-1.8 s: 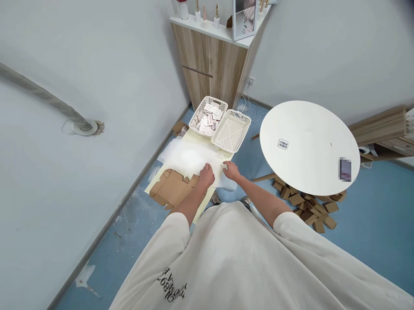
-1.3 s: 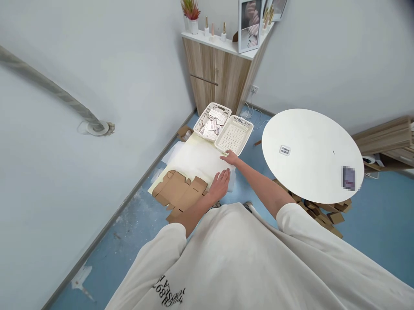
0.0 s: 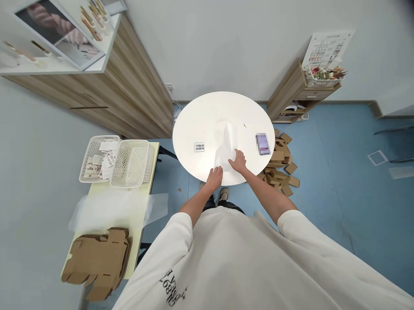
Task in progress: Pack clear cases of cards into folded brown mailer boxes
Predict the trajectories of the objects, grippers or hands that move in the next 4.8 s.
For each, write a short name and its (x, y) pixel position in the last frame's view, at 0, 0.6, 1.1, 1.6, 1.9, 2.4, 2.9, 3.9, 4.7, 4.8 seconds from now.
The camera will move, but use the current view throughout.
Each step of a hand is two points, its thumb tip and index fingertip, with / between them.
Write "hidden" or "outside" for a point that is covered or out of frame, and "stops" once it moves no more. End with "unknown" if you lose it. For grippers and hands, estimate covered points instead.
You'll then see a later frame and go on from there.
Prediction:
small clear case of cards: (199, 146) (199, 146) (199, 146) (200, 147) (201, 148) (221, 147) (220, 153) (218, 151) (221, 153) hidden
left hand: (220, 178)/(224, 167) (217, 171)/(223, 164) (209, 169)/(215, 163) (199, 152)/(202, 147) (196, 151)/(201, 146) (219, 152)/(218, 146) (218, 158)/(220, 153) (213, 147)/(214, 145) (216, 157)/(220, 152) (216, 158)/(219, 153)
right hand: (230, 160)/(235, 150) (227, 164)/(228, 157) (219, 164)/(219, 156) (214, 165)/(212, 157) (214, 168)/(211, 160) (214, 170)/(211, 161) (228, 170)/(225, 165) (226, 151)/(226, 153) (227, 152)/(223, 148) (225, 156)/(221, 151)

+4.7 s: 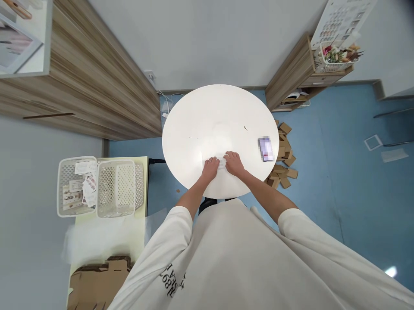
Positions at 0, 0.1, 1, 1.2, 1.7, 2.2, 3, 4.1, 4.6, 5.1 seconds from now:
translucent white wrapping sheet: (221, 158) (221, 161) (218, 156) (218, 157) (220, 160) (221, 158) (211, 157) (212, 154) (213, 155) (214, 157)
left hand: (215, 170)/(220, 163) (216, 170)/(219, 164) (214, 162)/(217, 156) (215, 166)/(218, 155) (216, 168)/(216, 157) (215, 167)/(220, 158) (206, 168)/(206, 158) (214, 164)/(213, 160) (214, 167)/(215, 159) (212, 169)/(216, 160)
right hand: (228, 163)/(223, 157) (227, 168)/(221, 162) (220, 158)/(220, 156) (219, 157)/(220, 155) (228, 161)/(233, 157) (228, 161)/(230, 159) (219, 164)/(216, 159) (218, 165)/(215, 158) (224, 169)/(216, 163) (222, 172)/(217, 164)

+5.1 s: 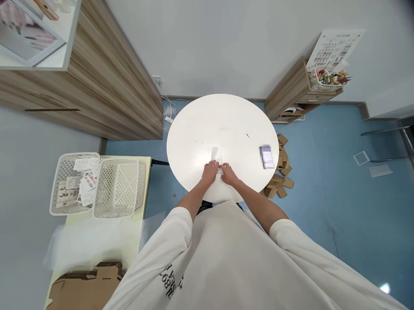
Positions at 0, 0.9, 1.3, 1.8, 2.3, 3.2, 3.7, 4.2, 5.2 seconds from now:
translucent white wrapping sheet: (217, 161) (214, 162) (214, 161) (207, 161) (183, 158) stops
brown cardboard mailer box: (84, 288) (84, 288) (84, 288) (84, 288) (84, 288) (84, 288) (84, 288) (84, 288) (93, 288)
left hand: (215, 173)/(219, 164) (213, 171)/(211, 163) (214, 178)/(216, 167) (206, 176)/(209, 164) (181, 174)/(185, 162) (193, 200)/(192, 187) (174, 240)/(168, 228) (126, 296)/(115, 289) outside
right hand: (225, 176)/(219, 168) (219, 165)/(218, 164) (219, 163)/(218, 160) (214, 168)/(211, 161) (190, 169)/(187, 159) (204, 191)/(201, 183) (182, 225)/(176, 216) (136, 275)/(130, 269) (110, 300)/(101, 295)

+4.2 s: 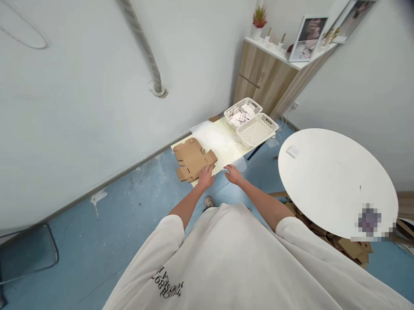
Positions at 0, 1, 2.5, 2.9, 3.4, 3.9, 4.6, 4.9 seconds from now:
brown cardboard mailer box: (193, 159) (194, 158) (287, 151) (329, 179) (348, 171) (320, 176) (317, 176) (315, 174)
left hand: (214, 175)/(213, 167) (192, 173)/(195, 171) (283, 155)/(292, 153) (327, 175)/(336, 178) (341, 165)/(349, 170) (310, 180)/(316, 182) (310, 182)/(309, 183) (309, 181)/(309, 185)
right hand: (227, 173)/(224, 168) (206, 169)/(202, 163) (299, 162)/(293, 151) (345, 191)/(340, 177) (358, 182)/(356, 170) (324, 192)/(320, 184) (319, 190)/(315, 190) (326, 186)/(323, 187)

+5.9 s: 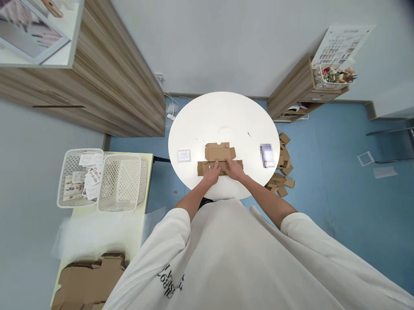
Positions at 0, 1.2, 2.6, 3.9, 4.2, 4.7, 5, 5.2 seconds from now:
left hand: (217, 176)/(220, 172) (209, 173)/(208, 164) (211, 176)/(212, 173) (214, 175)/(218, 161) stops
right hand: (226, 168)/(227, 159) (224, 176)/(224, 160) (224, 176)/(225, 159) (243, 171)/(243, 168) (235, 167)/(236, 169) (231, 170)/(229, 169) (231, 173)/(230, 172) (231, 173)/(230, 172)

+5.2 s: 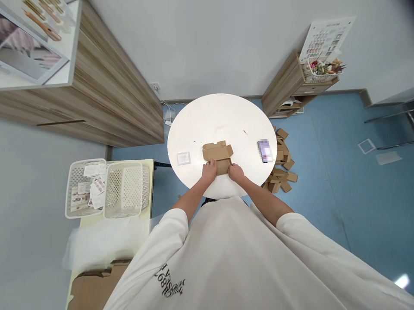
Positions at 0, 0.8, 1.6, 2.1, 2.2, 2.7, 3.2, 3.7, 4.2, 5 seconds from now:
translucent white wrapping sheet: (184, 158) (184, 158) (183, 158) (184, 158) (185, 158) (216, 164) (222, 167) stops
left hand: (215, 174)/(217, 161) (214, 174)/(216, 161) (180, 159)/(174, 157) (184, 161)/(179, 158) (185, 161)/(181, 159) (213, 166)/(209, 163) (219, 169)/(217, 164) (206, 157)/(201, 154) (208, 153)/(208, 156) (201, 148)/(209, 154)
right hand: (230, 171)/(229, 171) (227, 173)/(223, 159) (226, 173)/(223, 159) (227, 173)/(223, 160) (227, 173)/(223, 160) (227, 173)/(224, 161) (227, 173)/(224, 161) (231, 161)/(233, 152) (230, 151)/(229, 153) (237, 147)/(230, 153)

